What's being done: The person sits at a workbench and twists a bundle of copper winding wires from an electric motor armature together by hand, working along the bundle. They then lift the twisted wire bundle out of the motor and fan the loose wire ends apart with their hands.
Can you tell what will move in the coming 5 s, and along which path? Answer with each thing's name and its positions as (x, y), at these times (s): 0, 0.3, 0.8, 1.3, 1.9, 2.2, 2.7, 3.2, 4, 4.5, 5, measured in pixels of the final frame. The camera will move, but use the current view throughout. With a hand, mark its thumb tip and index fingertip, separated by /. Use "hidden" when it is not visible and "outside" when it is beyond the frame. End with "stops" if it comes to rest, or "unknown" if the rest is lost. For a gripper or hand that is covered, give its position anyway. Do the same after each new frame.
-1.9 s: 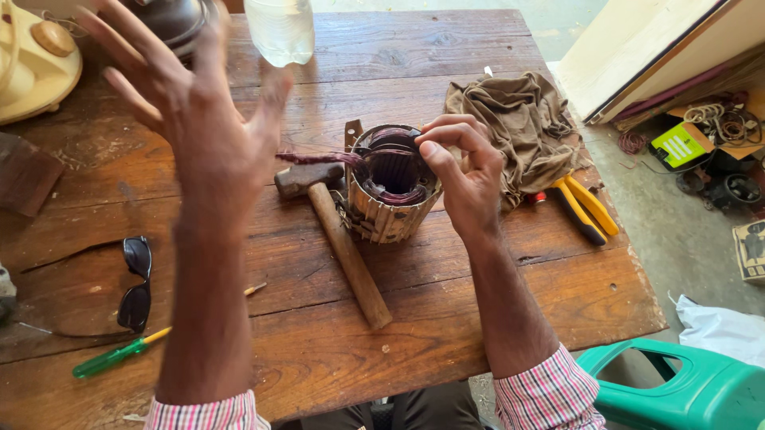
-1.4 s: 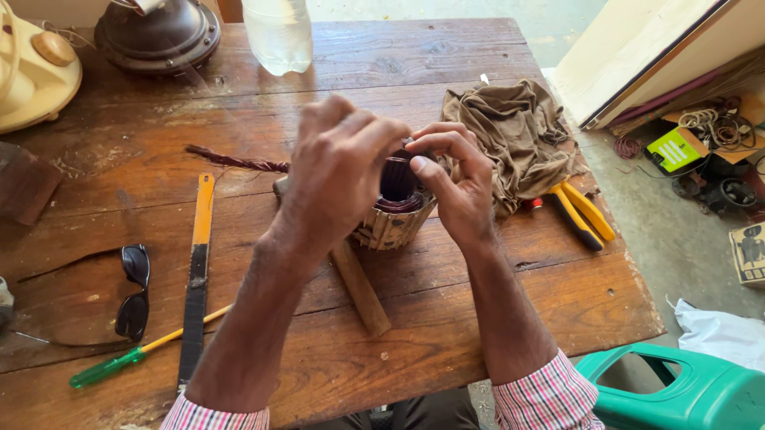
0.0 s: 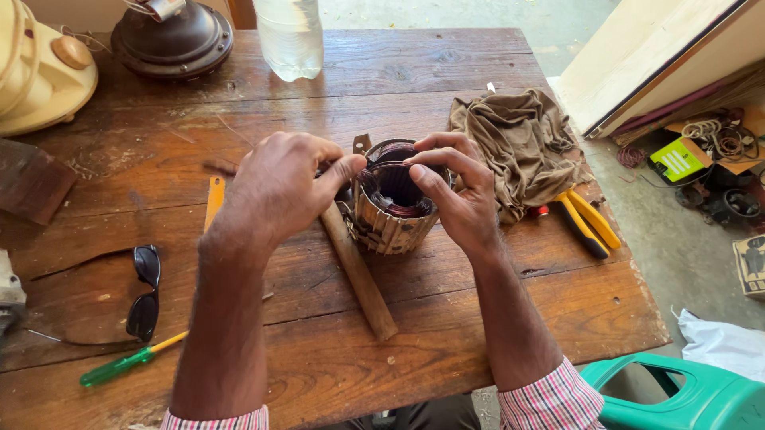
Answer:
thick twisted copper wire bundle: (287, 174) (290, 178) (288, 170) (312, 173) (280, 189) (304, 204) (287, 188) (284, 205) (292, 194) (292, 193) (301, 149)
black sunglasses: (141, 293) (141, 293) (141, 293) (141, 293) (141, 293) (141, 293) (138, 280) (146, 278) stops
left hand: (359, 169)/(344, 174) (355, 156)/(355, 159) (360, 190)/(368, 159) (352, 175)/(348, 189) (325, 200)/(325, 190) (323, 196)/(313, 192) (290, 206)/(266, 170) (265, 215)/(264, 194) (284, 195)/(272, 188) (282, 210)/(294, 219) (292, 151)/(291, 136)
right hand: (413, 172)/(410, 163) (414, 171)/(410, 163) (413, 168)/(410, 159) (413, 167)/(411, 159) (414, 163)/(411, 155) (409, 161)/(407, 153) (405, 155)/(402, 148) (404, 156)/(401, 150) (406, 155)/(401, 150) (406, 157)/(400, 153) (402, 159)/(398, 157)

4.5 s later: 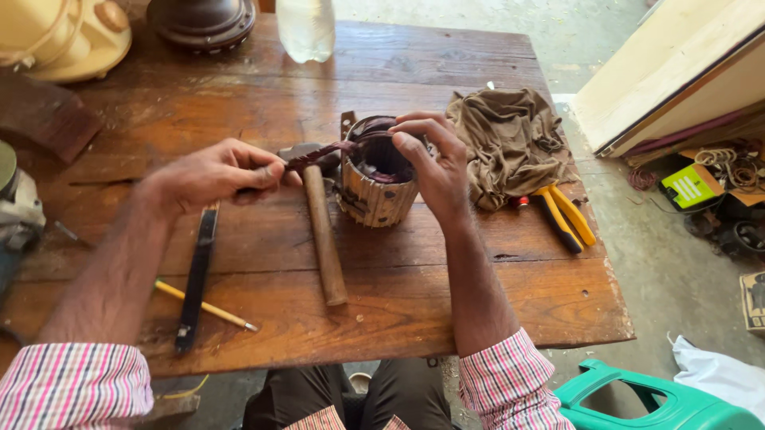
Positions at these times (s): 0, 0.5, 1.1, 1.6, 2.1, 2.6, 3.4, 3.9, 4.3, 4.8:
thick twisted copper wire bundle: (293, 164) (306, 120) (277, 130) stops
thin copper wire strands: (375, 135) (374, 133) (391, 140) (394, 140) (393, 139) (381, 142) (387, 144) (406, 146) (404, 143) (406, 150)
left hand: (281, 178)/(293, 189) (296, 123)/(296, 109) (381, 134)/(390, 131) (383, 131)/(388, 133) (387, 144)/(380, 136) (333, 53)/(310, 65) (342, 76)/(314, 18) (396, 141)/(401, 133) (395, 149)/(399, 145) (387, 154)/(399, 146)
right hand: (397, 137)/(394, 133) (394, 139)/(391, 137) (408, 145)/(404, 147) (407, 145)/(406, 145) (400, 147)/(402, 136) (400, 147)/(401, 134) (417, 145)/(405, 139) (418, 149)/(413, 150) (416, 144)/(410, 145) (426, 153)/(419, 144)

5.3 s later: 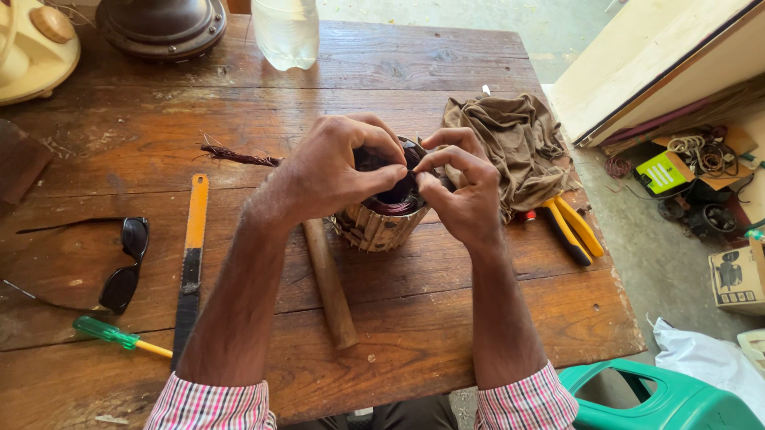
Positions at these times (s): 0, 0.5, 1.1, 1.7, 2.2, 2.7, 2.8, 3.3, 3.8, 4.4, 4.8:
thin copper wire strands: (410, 171) (415, 170) (385, 167) (384, 166) (385, 166) (387, 164) (387, 165) (415, 170) (409, 171) stops
left hand: (397, 174)/(401, 166) (403, 179)/(404, 172) (349, 103)/(350, 92) (359, 111)/(363, 91) (293, 69)/(304, 83) (260, 71)/outside (276, 40)/outside (404, 175)/(404, 168) (397, 174)/(399, 165) (394, 164)/(393, 159) (397, 166)/(396, 161)
right hand: (425, 180)/(419, 173) (428, 163)/(425, 160) (413, 170)/(410, 156) (411, 171)/(411, 159) (413, 174)/(413, 164) (411, 169)/(413, 158) (414, 170)/(413, 159) (432, 173)/(427, 165) (421, 179)/(417, 170) (421, 180)/(425, 175) (416, 182)/(420, 176)

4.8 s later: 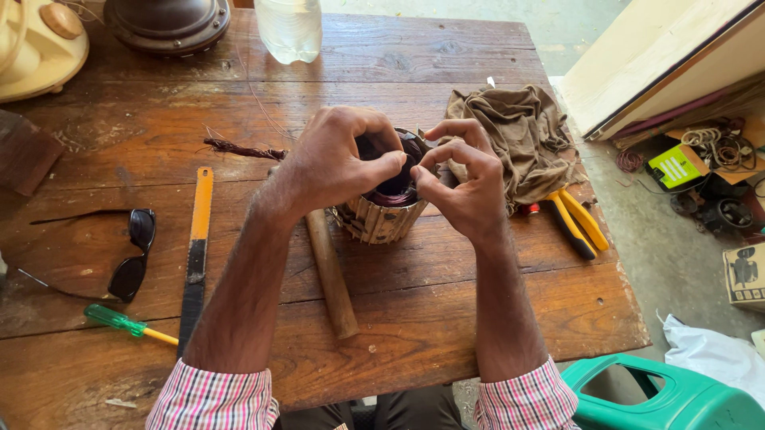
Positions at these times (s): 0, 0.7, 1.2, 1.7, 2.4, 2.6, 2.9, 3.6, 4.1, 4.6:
thin copper wire strands: (410, 162) (412, 163) (416, 161) (416, 159) (393, 157) (383, 148) (360, 147) (303, 120) (360, 126) (317, 98)
left hand: (398, 157)/(397, 153) (400, 162)/(399, 156) (403, 169)/(404, 161) (405, 162)/(408, 152) (357, 137)/(350, 116) (333, 95)/(329, 96) (296, 68)/(304, 80) (179, 33)/(136, 9) outside (332, 129)/(316, 65)
right hand: (418, 173)/(422, 168) (420, 170)/(424, 169) (422, 161)/(427, 158) (429, 155)/(439, 149) (424, 159)/(418, 161) (426, 145)/(419, 142) (414, 154)/(418, 134) (330, 131)/(318, 125) (357, 147)/(355, 124) (302, 54)/(308, 62)

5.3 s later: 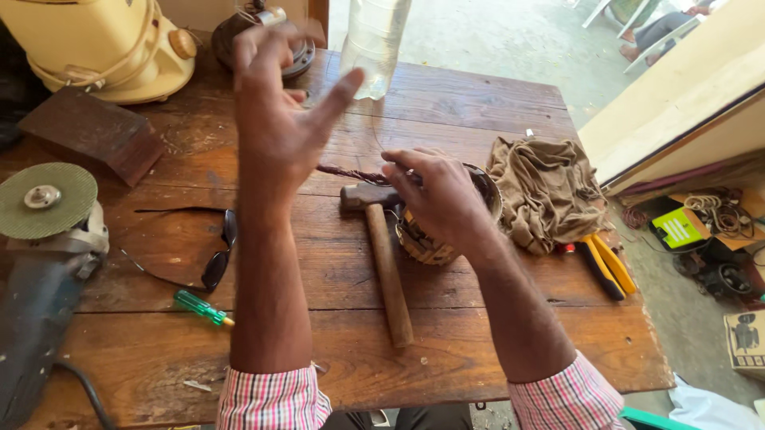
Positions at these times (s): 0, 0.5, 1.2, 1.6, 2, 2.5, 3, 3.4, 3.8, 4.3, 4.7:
thin copper wire strands: (380, 153) (504, 118) (579, 179) (536, 194) (528, 190) (521, 180) (487, 217) (484, 220) (481, 243) (521, 174) (526, 170)
left hand: (358, 89)/(306, 50) (489, 155)/(455, 78) (515, 190)/(522, 207) (508, 197)/(520, 199) (494, 203)/(510, 198) (480, 194)/(485, 195) (473, 179)/(482, 182) (470, 187)/(480, 190) (467, 192)/(476, 200) stops
right hand: (388, 173)/(389, 155) (514, 112)/(481, 130) outside/(746, 115) (534, 193)/(555, 161) (547, 192)/(537, 200) (548, 198)/(546, 208) (534, 238)/(526, 238) (559, 239)/(533, 218) (540, 268)/(540, 263) (581, 201)/(574, 199) (586, 189)/(578, 186)

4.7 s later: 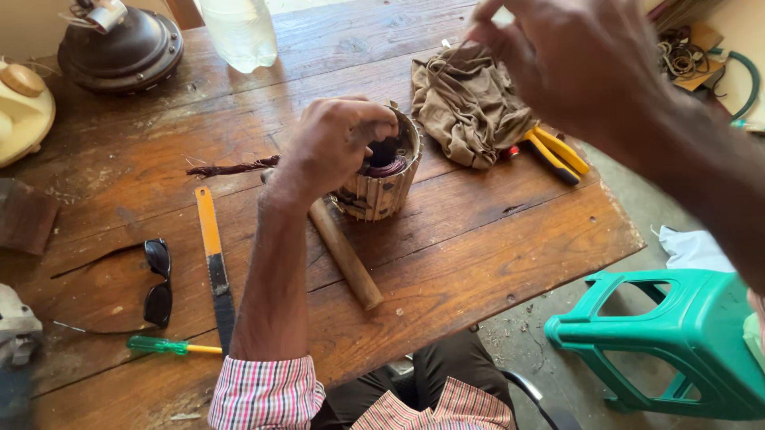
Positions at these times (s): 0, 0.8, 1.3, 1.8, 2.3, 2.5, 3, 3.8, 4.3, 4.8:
thin copper wire strands: (430, 84) (448, 89) (478, 98) (449, 106) (451, 126) (448, 123) (456, 118) (470, 103) (482, 96) (453, 152)
left hand: (386, 130)/(395, 131) (382, 123)/(393, 123) (429, 119)/(442, 105) (427, 128)/(438, 119) (411, 121)/(426, 123) (414, 124)/(435, 124) (414, 120)/(430, 120) (431, 131)/(437, 126) (426, 120)/(446, 108) (426, 120)/(441, 117)
right hand: (492, 82)/(487, 82) (498, 89)/(485, 102) (528, 90)/(532, 74) (479, 110)/(471, 97) (478, 130)/(468, 144) (466, 128)/(452, 137) (491, 119)/(499, 127) (515, 78)/(512, 77) (542, 111)/(536, 98) (482, 149)/(476, 157)

